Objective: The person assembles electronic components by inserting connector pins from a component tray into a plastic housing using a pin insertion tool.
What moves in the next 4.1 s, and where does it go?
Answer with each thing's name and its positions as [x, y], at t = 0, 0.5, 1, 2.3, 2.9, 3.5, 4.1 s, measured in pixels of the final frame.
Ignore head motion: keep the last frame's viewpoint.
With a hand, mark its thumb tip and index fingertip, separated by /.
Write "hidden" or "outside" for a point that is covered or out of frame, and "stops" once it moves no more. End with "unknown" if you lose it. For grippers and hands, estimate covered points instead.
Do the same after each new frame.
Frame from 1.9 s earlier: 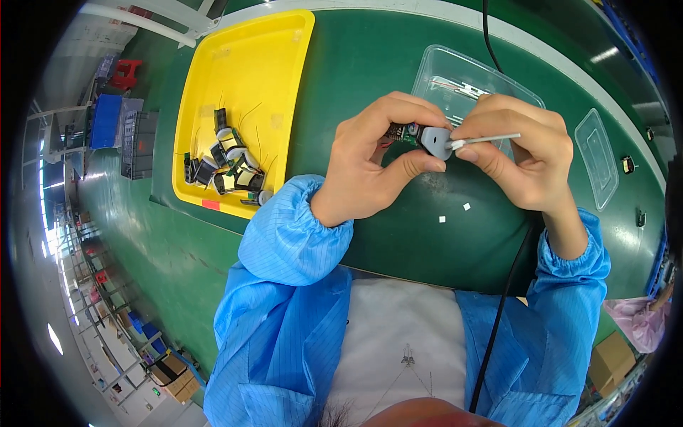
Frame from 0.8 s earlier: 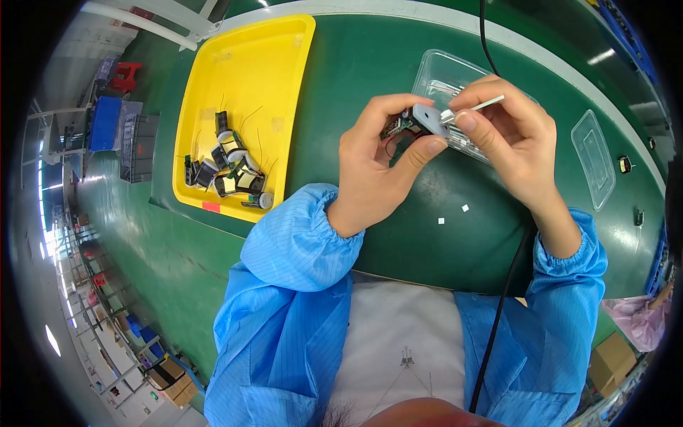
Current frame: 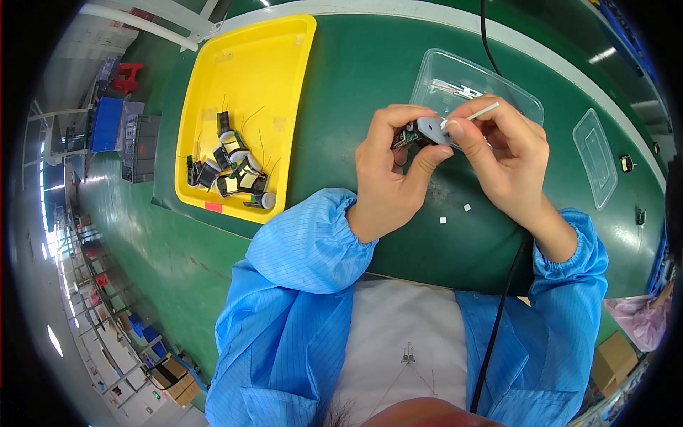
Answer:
battery module with gray cap: [423, 132] [419, 112] [545, 23] [561, 40] stops
white pin with red wires: [472, 115] [465, 92] [570, 27] [589, 66] stops
battery module with gray cap: [224, 124] [224, 124] [221, 124] [385, 94] [390, 122] [412, 144] [417, 151]
white pin with red wires: hidden hidden hidden hidden [472, 91] [491, 133] [478, 178]
left hand: [447, 147]/[426, 114] [440, 140]/[413, 73] [230, 116]/[207, 122] [399, 120]/[385, 66] [423, 158]/[402, 109] [434, 159]/[427, 128] [440, 170]/[429, 138]
right hand: [449, 126]/[456, 120] [451, 121]/[454, 90] [554, 20]/[554, 28] [488, 122]/[484, 117] [489, 108]/[476, 96] [474, 136]/[464, 120] [453, 158]/[445, 137]

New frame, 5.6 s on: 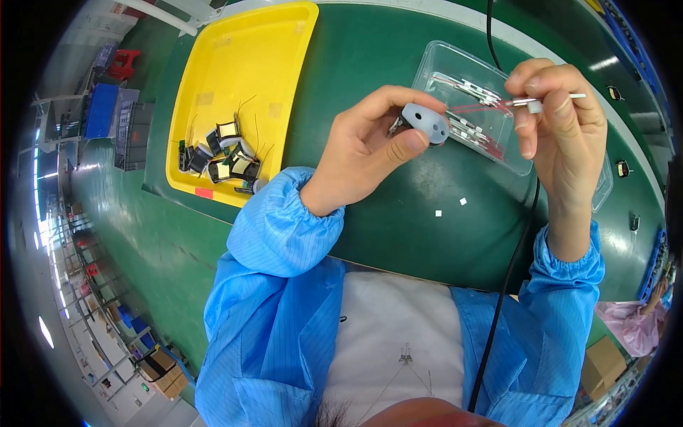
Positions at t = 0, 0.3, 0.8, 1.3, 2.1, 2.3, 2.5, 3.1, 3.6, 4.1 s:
battery module with gray cap: [422, 123] [412, 124] [406, 133] [407, 138] [408, 138] [408, 138] [409, 138] [409, 156] [398, 154] [397, 161]
white pin with red wires: [539, 101] [543, 94] [528, 146] [507, 162] [499, 184] [495, 188] [494, 188] [495, 127] [534, 96] [482, 131]
left hand: [426, 139]/[434, 101] [424, 146]/[423, 97] [426, 173]/[411, 109] [427, 179]/[410, 112] [428, 178]/[409, 114] [428, 178]/[409, 114] [428, 177]/[409, 113] [424, 161]/[438, 152] [424, 169]/[434, 170] [433, 181]/[439, 175]
right hand: [555, 101]/[522, 83] [555, 105]/[522, 69] [516, 161]/[513, 123] [491, 176]/[497, 142] [477, 189]/[488, 165] [474, 190]/[482, 170] [473, 191]/[479, 169] [494, 142]/[478, 117] [540, 107]/[511, 79] [486, 142]/[465, 116]

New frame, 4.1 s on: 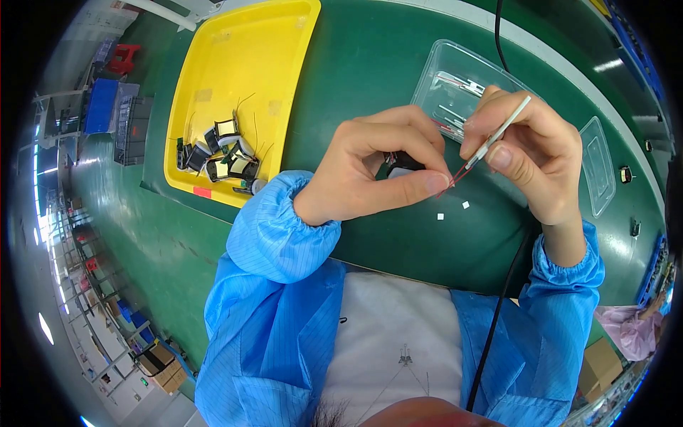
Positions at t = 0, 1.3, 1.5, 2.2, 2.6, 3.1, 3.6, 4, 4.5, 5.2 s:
battery module with gray cap: [401, 165] [414, 149] [416, 150] [414, 151] [414, 150] [414, 149] [413, 148] [416, 148] stops
white pin with red wires: [492, 139] [536, 159] [531, 160] [528, 164] [514, 179] [507, 192] [509, 179] [514, 165] stops
left hand: [438, 188]/[444, 182] [437, 196]/[424, 128] stops
right hand: [496, 152]/[474, 122] [520, 174]/[520, 135] [514, 173]/[516, 137] [511, 172]/[518, 145] [494, 187]/[507, 161] [488, 193]/[500, 175] [491, 188]/[502, 164] [499, 176]/[504, 152] stops

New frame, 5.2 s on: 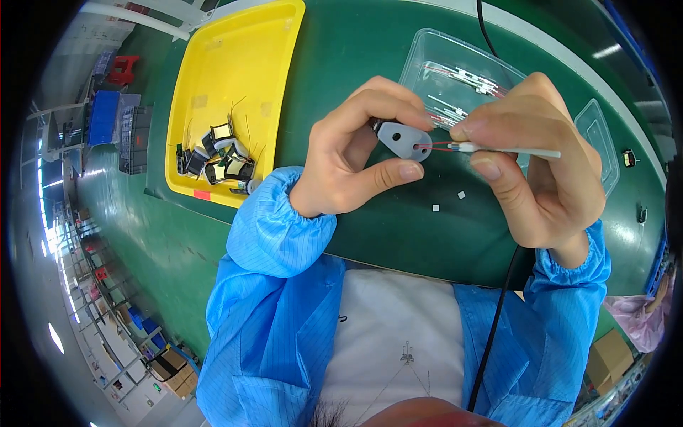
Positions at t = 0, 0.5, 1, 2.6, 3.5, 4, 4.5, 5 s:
battery module with gray cap: [402, 139] [402, 138] [406, 139] [401, 126] [397, 112] [393, 94] [573, 16] [557, 21]
white pin with red wires: [497, 149] [497, 154] [494, 157] [460, 123] [446, 90] [439, 71] [602, 31] [602, 36]
left hand: [422, 179]/[427, 124] [420, 176]/[426, 122] [416, 178]/[428, 127] [430, 148]/[420, 109] [427, 136]/[411, 103] [414, 120]/[407, 82] [210, 138]/[202, 126] [242, 152]/[232, 143]
right hand: [478, 158]/[484, 137] [478, 157]/[485, 138] [470, 164]/[474, 140] [437, 133]/[442, 123] [427, 116]/[436, 109] [423, 119]/[432, 94] [582, 20]/[577, 27] [565, 19]/[565, 28]

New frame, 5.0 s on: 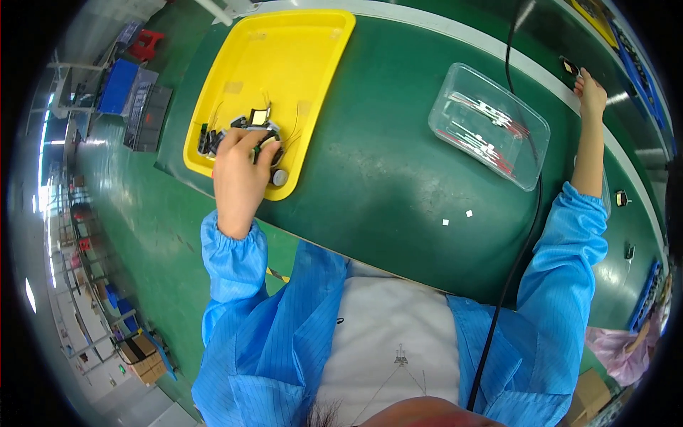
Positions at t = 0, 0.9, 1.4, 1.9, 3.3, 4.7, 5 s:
battery module with gray cap: [570, 67] [595, 93] stops
white pin with red wires: [609, 84] [605, 101] [605, 101] [605, 101] [605, 101] hidden hidden
battery module with gray cap: hidden [260, 150] [268, 155] [297, 73] [416, 212] [440, 142] [437, 143]
white pin with red wires: hidden hidden hidden hidden [533, 98] [528, 140] [524, 142]
left hand: [271, 144]/[261, 134] [266, 143]/[264, 135] [260, 153]/[259, 150] [246, 98]/[271, 57] [402, 238]/[436, 212] [449, 173]/[448, 127] [448, 176]/[446, 127]
right hand: [578, 65]/[577, 74] [482, 134]/[487, 131] [487, 123]/[493, 124] [474, 124]/[479, 124] [530, 110]/[528, 103] [510, 148]/[524, 123] [506, 155]/[521, 130]

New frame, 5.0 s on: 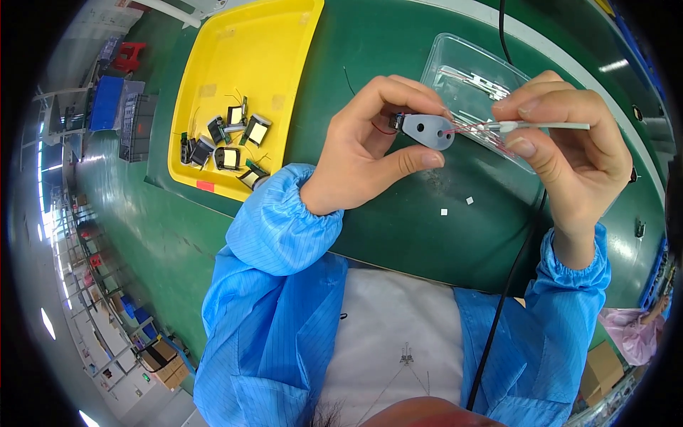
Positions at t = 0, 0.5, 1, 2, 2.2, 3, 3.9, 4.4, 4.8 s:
battery module with gray cap: [425, 129] [426, 130] [424, 130] [420, 131] [418, 130] [421, 135] [401, 143] [388, 164] [399, 130]
white pin with red wires: [530, 126] [523, 132] [525, 142] [520, 159] [514, 167] [517, 149] [528, 128] [487, 126] [545, 102]
left hand: [441, 167]/[433, 109] [442, 169]/[433, 108] [437, 166]/[434, 109] [435, 168]/[431, 109] [433, 168]/[429, 110] [434, 169]/[432, 115] [410, 149]/[419, 120] [426, 172]/[432, 174] [410, 132]/[421, 118]
right hand: [508, 143]/[525, 112] [501, 146]/[519, 117] [499, 157]/[516, 122] [497, 177]/[518, 146] [495, 180]/[515, 154] [495, 170]/[511, 138] [508, 148]/[516, 116] [491, 126]/[481, 114] [558, 102]/[535, 77]

